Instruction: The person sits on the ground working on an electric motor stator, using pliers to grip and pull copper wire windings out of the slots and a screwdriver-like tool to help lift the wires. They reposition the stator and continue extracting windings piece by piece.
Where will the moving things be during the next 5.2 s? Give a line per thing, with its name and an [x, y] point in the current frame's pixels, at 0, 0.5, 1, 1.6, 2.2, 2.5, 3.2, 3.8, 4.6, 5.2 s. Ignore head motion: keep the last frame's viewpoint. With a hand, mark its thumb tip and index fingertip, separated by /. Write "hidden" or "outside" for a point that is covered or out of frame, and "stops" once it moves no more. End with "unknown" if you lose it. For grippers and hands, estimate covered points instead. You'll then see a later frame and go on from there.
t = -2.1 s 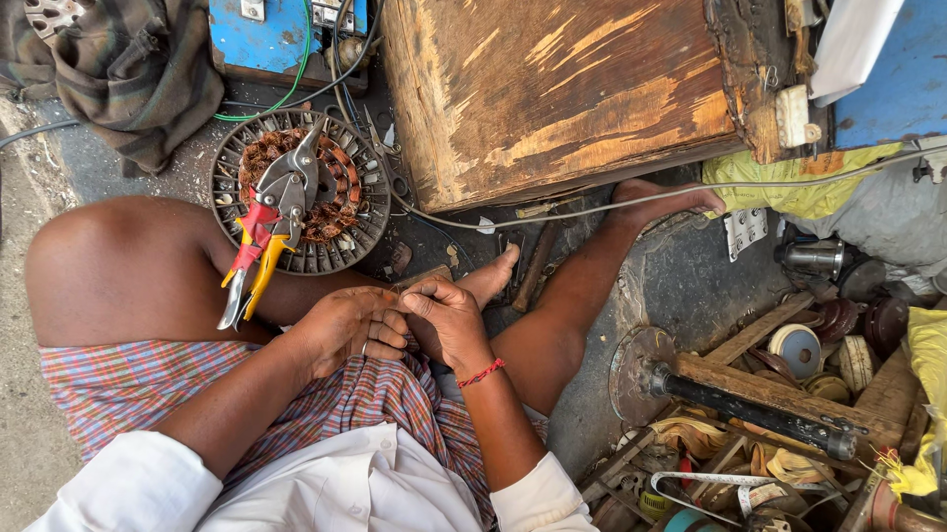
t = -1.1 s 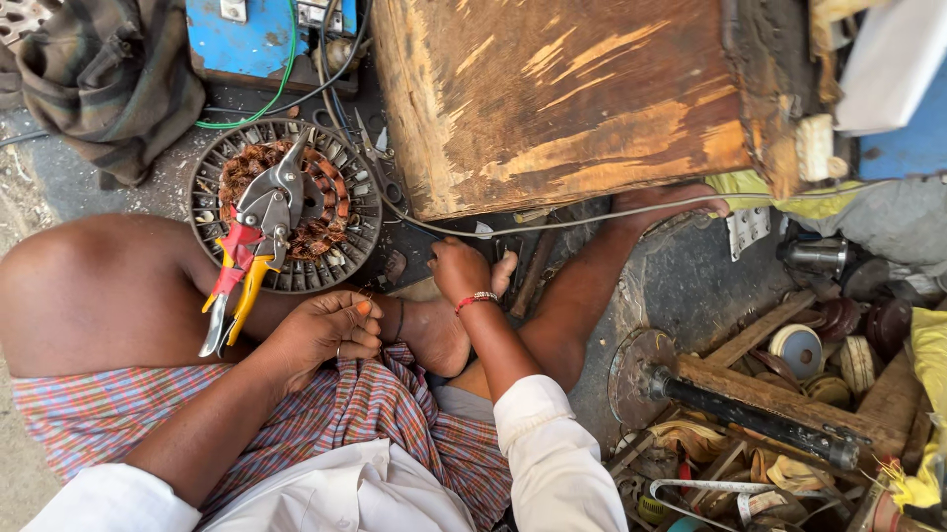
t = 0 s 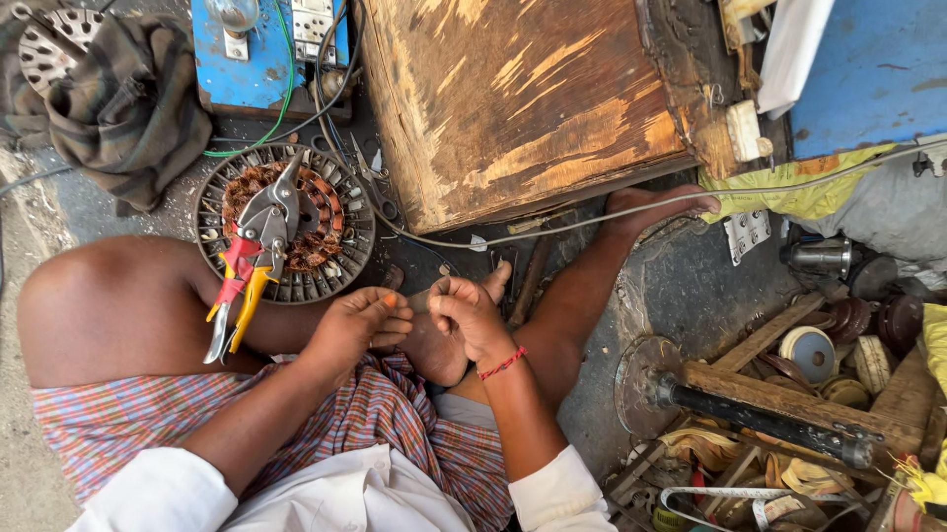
right hand: [436, 300]/[435, 303] [401, 290]/[401, 295] [396, 302]/[397, 295] [405, 304]/[400, 304] [408, 303]/[405, 305] [408, 300]/[412, 305] [469, 273]/[466, 271] [469, 260]/[472, 246] [486, 276]/[487, 275] [410, 299]/[409, 301]

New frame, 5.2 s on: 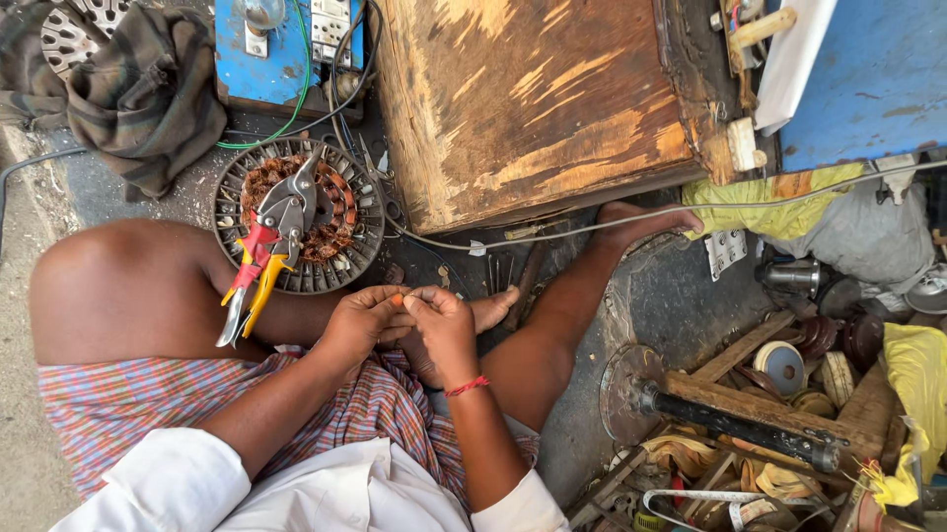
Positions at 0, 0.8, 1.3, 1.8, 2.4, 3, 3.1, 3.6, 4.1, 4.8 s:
thin copper wire piece: [401, 297] [396, 298] [390, 297] [389, 300] [392, 298] [406, 306] [405, 306] [396, 304] [388, 303] [384, 306]
left hand: [398, 297]/[413, 294] [391, 295]/[400, 294] [388, 293]/[397, 296] [387, 299]/[395, 303] [390, 296]/[398, 302] [401, 301]/[410, 307] [400, 300]/[409, 305] [392, 301]/[402, 306] [387, 302]/[396, 306] [382, 304]/[393, 309]
right hand: [409, 298]/[408, 300] [400, 314]/[394, 299] [486, 272]/[482, 266] [468, 271]/[481, 273] [473, 263]/[477, 263] [413, 316]/[409, 315] [419, 316]/[413, 314] [455, 303]/[458, 291] [503, 275]/[497, 265] [471, 271]/[475, 269]

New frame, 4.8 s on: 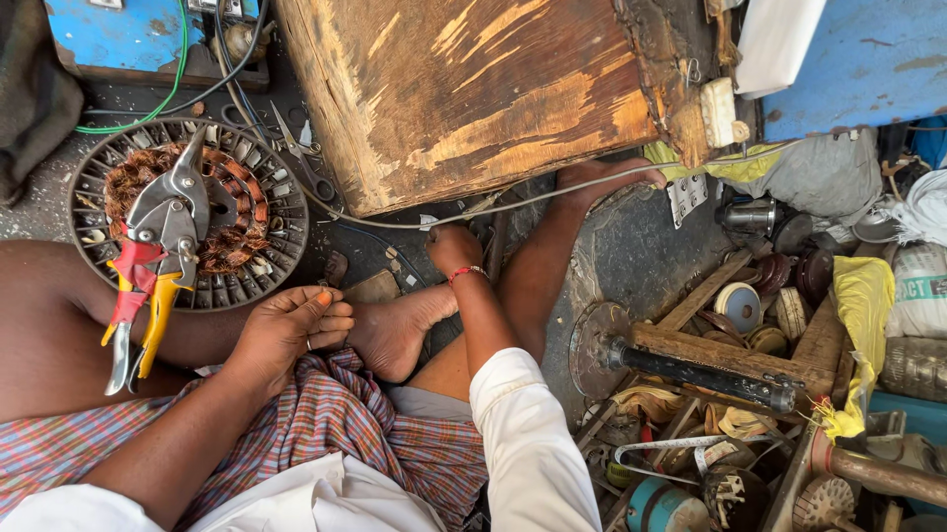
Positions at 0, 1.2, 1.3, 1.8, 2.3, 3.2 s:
thin copper wire piece: [326, 297] [347, 294] [349, 294] [342, 293] [332, 293] [330, 296]
left hand: [323, 294]/[337, 299] [342, 293]/[355, 298] [344, 293]/[356, 297] [339, 289]/[347, 293] [327, 291]/[338, 296] [326, 293]/[338, 298]
right hand: [424, 242]/[430, 239] [358, 296]/[363, 290] [359, 296]/[365, 290] [412, 259]/[410, 249] [419, 249]/[421, 239] [418, 259]/[426, 253]

